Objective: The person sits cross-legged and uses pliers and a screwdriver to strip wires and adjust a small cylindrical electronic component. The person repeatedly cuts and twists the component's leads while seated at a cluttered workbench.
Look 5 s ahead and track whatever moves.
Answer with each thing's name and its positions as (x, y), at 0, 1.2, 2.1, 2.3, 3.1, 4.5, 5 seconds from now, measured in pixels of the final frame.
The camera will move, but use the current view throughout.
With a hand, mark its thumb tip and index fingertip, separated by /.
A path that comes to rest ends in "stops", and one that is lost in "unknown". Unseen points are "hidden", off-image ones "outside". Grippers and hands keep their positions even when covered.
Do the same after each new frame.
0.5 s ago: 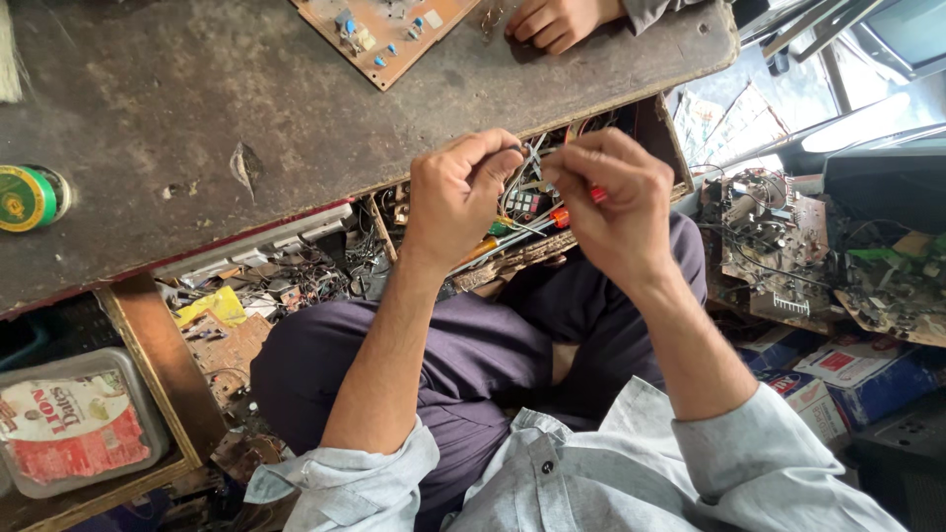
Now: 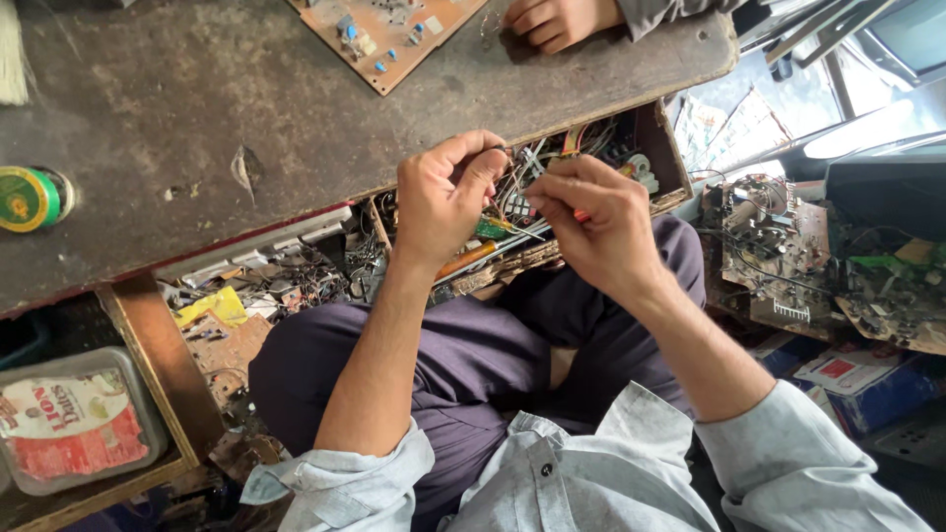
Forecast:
small black cylindrical electronic component: (503, 148) hidden (435, 115) (440, 112) (449, 120) (488, 128) (512, 138)
left hand: (504, 152)/(507, 150) (484, 170)/(487, 166) (438, 120)/(437, 114) (442, 121)/(437, 108) (453, 128)/(444, 112) (469, 147)/(473, 129) (491, 183)/(487, 155)
right hand: (549, 186)/(538, 177) (558, 110)/(549, 109) (541, 23)/outside (544, 23)/outside (559, 5)/(559, 5) (505, 130)/(511, 128) (549, 129)/(551, 126)

